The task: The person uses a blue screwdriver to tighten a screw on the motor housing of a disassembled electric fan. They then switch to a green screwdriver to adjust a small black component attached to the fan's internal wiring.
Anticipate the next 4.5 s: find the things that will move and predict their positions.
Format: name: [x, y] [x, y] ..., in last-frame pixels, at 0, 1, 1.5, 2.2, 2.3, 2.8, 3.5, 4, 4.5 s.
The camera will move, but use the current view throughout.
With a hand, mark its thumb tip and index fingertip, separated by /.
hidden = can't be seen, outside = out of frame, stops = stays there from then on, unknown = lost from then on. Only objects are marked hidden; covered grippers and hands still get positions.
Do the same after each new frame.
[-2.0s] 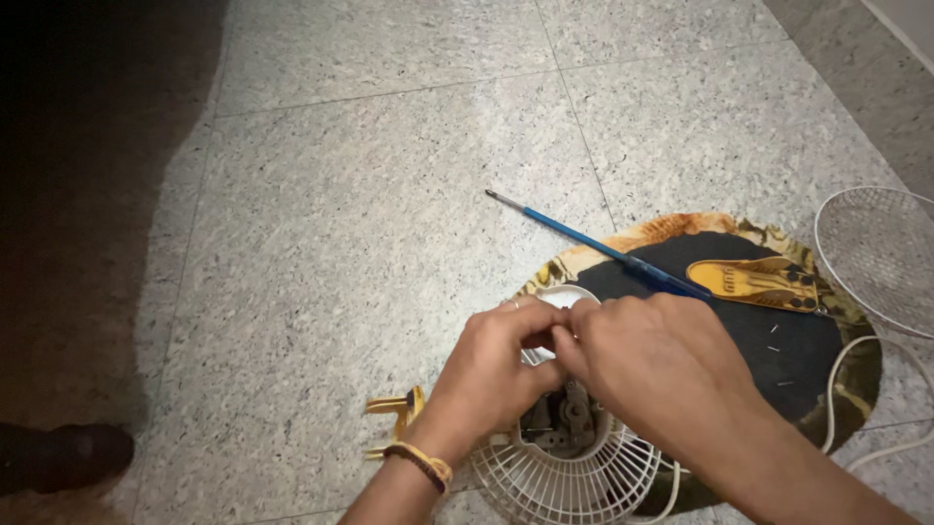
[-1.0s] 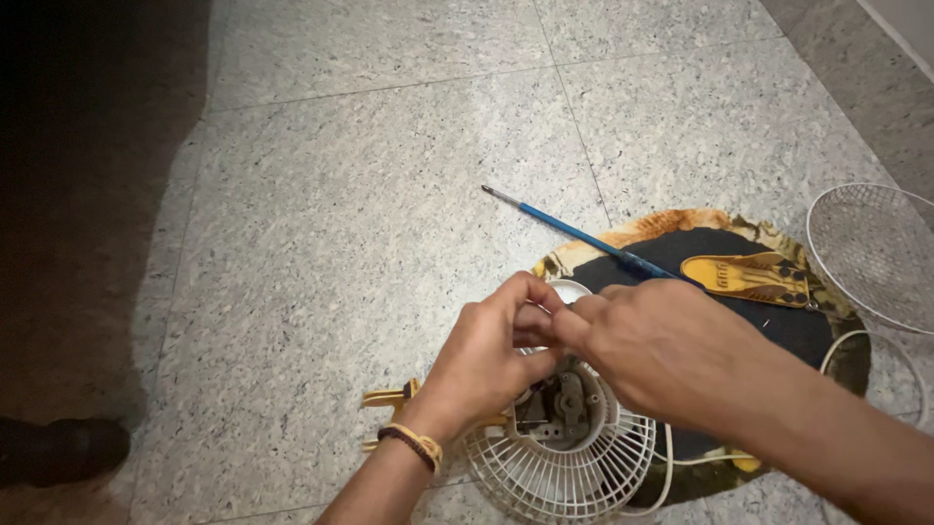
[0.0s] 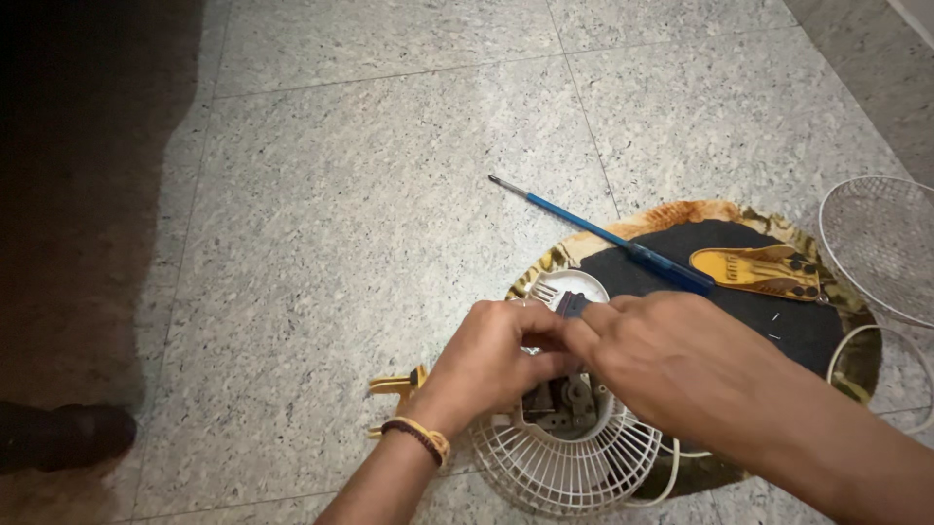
left hand: [571, 368]/[575, 341] [568, 364]/[568, 336] [539, 421]/[550, 338] [545, 411]/[574, 337] [548, 410]/[567, 349] [539, 402]/[556, 340] [552, 400]/[553, 352] [548, 401]/[543, 357] [543, 413]/[557, 344]
right hand: [619, 358]/[603, 340] [593, 361]/[574, 344] [597, 356]/[586, 338] [598, 340]/[602, 336] [606, 348]/[595, 336] [594, 360]/[606, 333] [577, 351]/[588, 353] [587, 356]/[577, 341] [603, 367]/[602, 360]

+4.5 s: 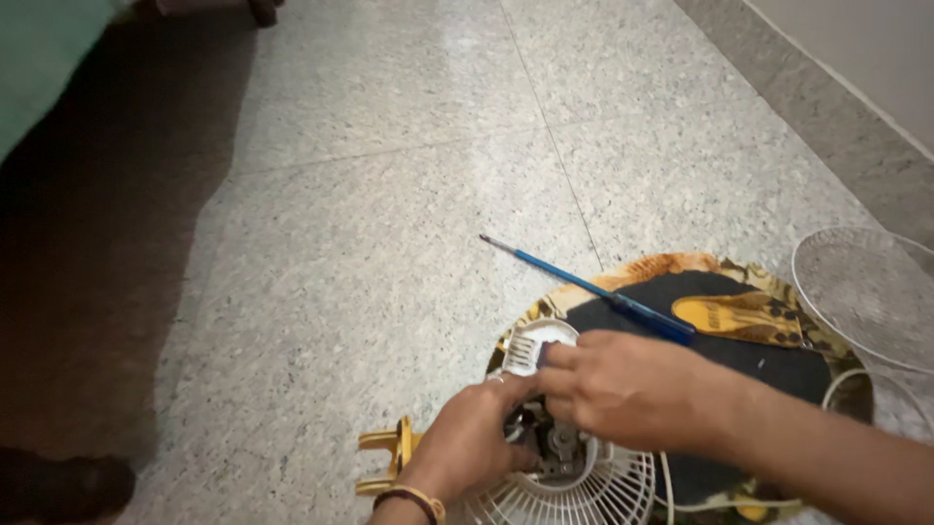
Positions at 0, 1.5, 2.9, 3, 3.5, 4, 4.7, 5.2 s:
left hand: [528, 463]/[540, 393] [518, 470]/[526, 412] [532, 451]/[533, 383] [528, 447]/[532, 386] [536, 448]/[538, 380] [529, 464]/[538, 388] [531, 459]/[536, 385] [537, 463]/[539, 395]
right hand: [582, 412]/[581, 406] [550, 412]/[546, 410] [563, 407]/[564, 400] [567, 417]/[556, 402] [585, 409]/[572, 395] [570, 412]/[549, 387] [563, 388]/[559, 385] [571, 390]/[580, 376]

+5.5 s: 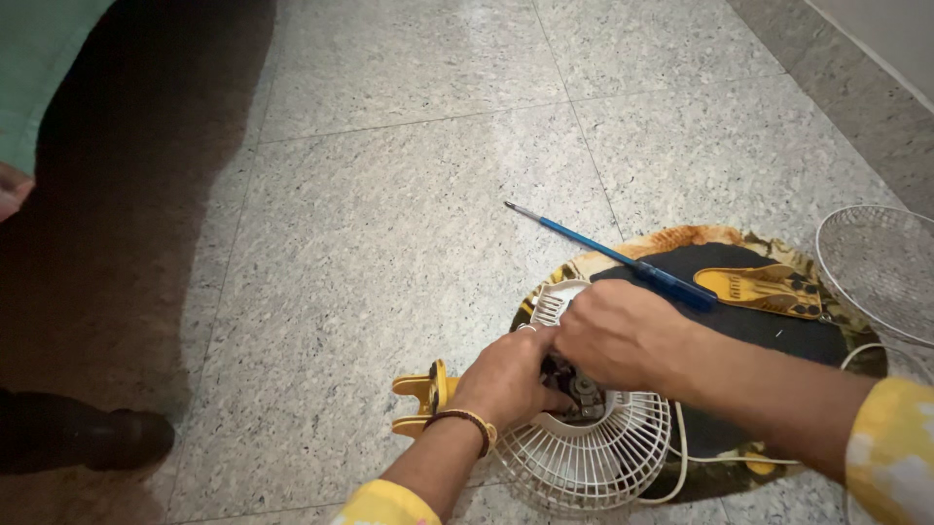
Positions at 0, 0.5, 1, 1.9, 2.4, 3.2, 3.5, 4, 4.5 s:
large blue screwdriver: [625, 260] [625, 260] [625, 260] [625, 260] [625, 260] [648, 227] [811, 192] [725, 235] [691, 248]
small green screwdriver: hidden hidden [601, 323] [616, 318] [843, 360] stops
left hand: [561, 409]/[564, 351] [565, 408]/[572, 338] [567, 408]/[574, 333] [569, 410]/[574, 334] [574, 383]/[566, 334] [563, 367]/[567, 340] stops
right hand: [587, 349]/[606, 349] [604, 354]/[601, 334] [593, 347]/[579, 331] [605, 335]/[602, 313] [727, 344]/[717, 331] [708, 255]/[718, 238] outside [849, 80]/[853, 75] [798, 112]/[800, 105]

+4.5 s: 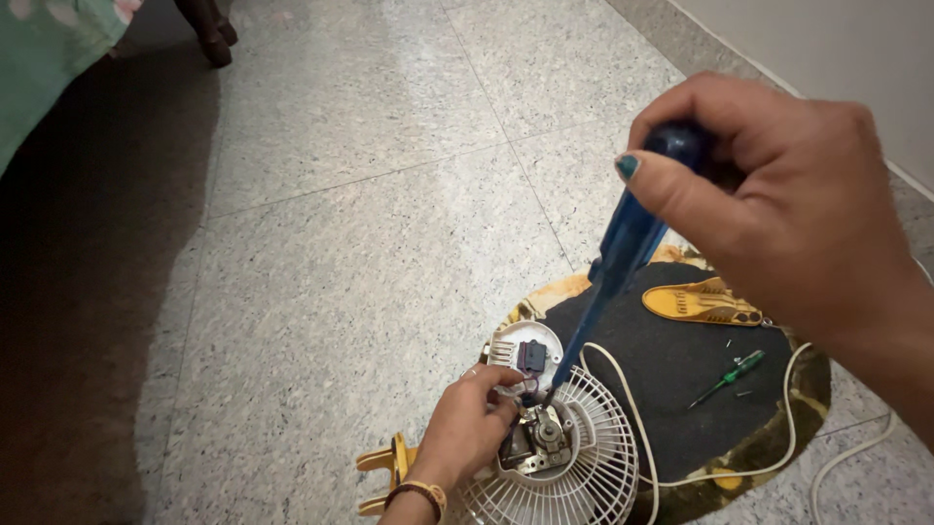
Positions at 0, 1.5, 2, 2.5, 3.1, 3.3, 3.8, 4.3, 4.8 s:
large blue screwdriver: [606, 281] [605, 287] [606, 289] [600, 295] [578, 299] [568, 286] [595, 280] stops
left hand: [510, 406]/[515, 380] [508, 416]/[528, 407] [510, 416]/[528, 405] [511, 414]/[527, 405] [515, 416]/[530, 401] [516, 413]/[530, 403] [512, 422]/[527, 406] stops
right hand: [641, 167]/[645, 159] [641, 172]/[648, 167] [647, 179]/[652, 166] [625, 219]/[648, 183] [618, 237]/[603, 199] [571, 211]/[575, 163] [642, 185]/[645, 157] [645, 187]/[644, 160] [655, 185]/[650, 158]

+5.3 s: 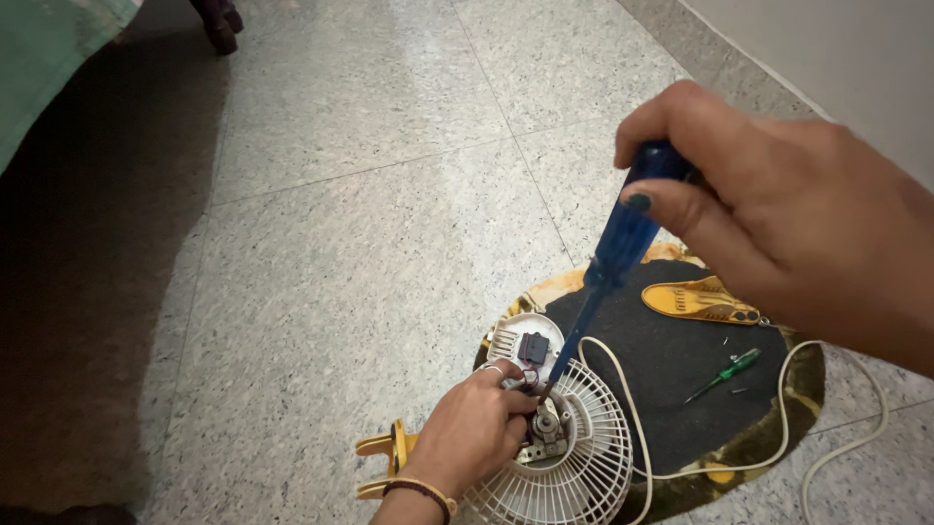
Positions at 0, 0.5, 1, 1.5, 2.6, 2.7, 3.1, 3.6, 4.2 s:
large blue screwdriver: [600, 283] [594, 284] [608, 288] [603, 282] [611, 251] [606, 262] [606, 258] [629, 318] [630, 333]
left hand: [518, 422]/[530, 406] [517, 421]/[529, 408] [520, 421]/[531, 409] [516, 422]/[528, 408] [517, 423]/[529, 410] [516, 421]/[528, 408] [639, 260]/[606, 189] [662, 259]/[641, 216] [658, 254]/[608, 174]
right hand: [638, 202]/[640, 152] [666, 211]/[645, 174] [648, 209]/[636, 168] [641, 214]/[647, 165] [641, 158]/[659, 116] [652, 188]/[674, 146] [597, 136]/[718, 186] [648, 216]/[676, 186] [660, 231]/[653, 191]

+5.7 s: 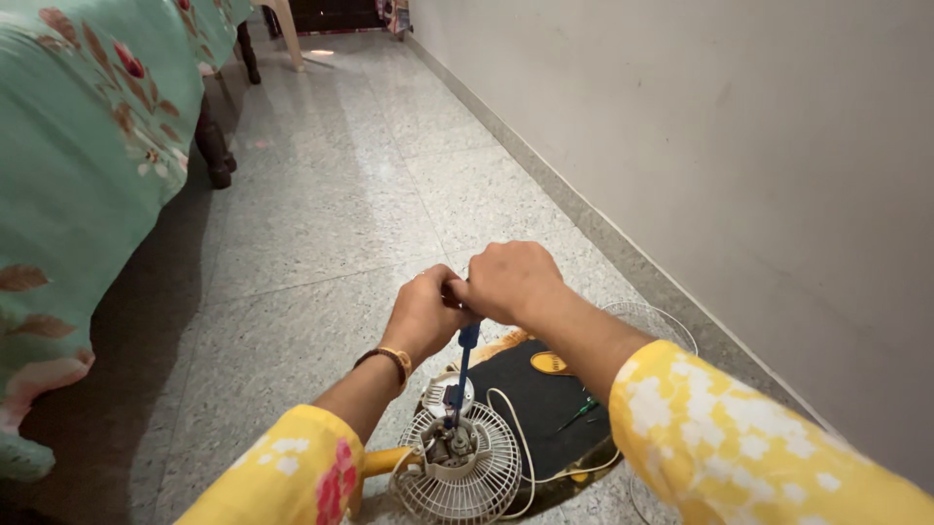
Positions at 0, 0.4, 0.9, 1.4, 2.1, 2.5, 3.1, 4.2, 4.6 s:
left hand: [474, 315]/[456, 294] [472, 307]/[460, 279] [460, 314]/[442, 243] [462, 309]/[438, 256] [473, 311]/[444, 249] [469, 308]/[449, 244] [473, 312]/[456, 251] [475, 319]/[462, 256] [469, 311]/[454, 244]
right hand: [457, 289]/[490, 286] [457, 294]/[481, 287] [459, 299]/[446, 274] [460, 301]/[444, 275] [469, 301]/[463, 283] [466, 298]/[461, 274] [474, 293]/[468, 272] [468, 295]/[469, 275] [466, 300]/[456, 274]

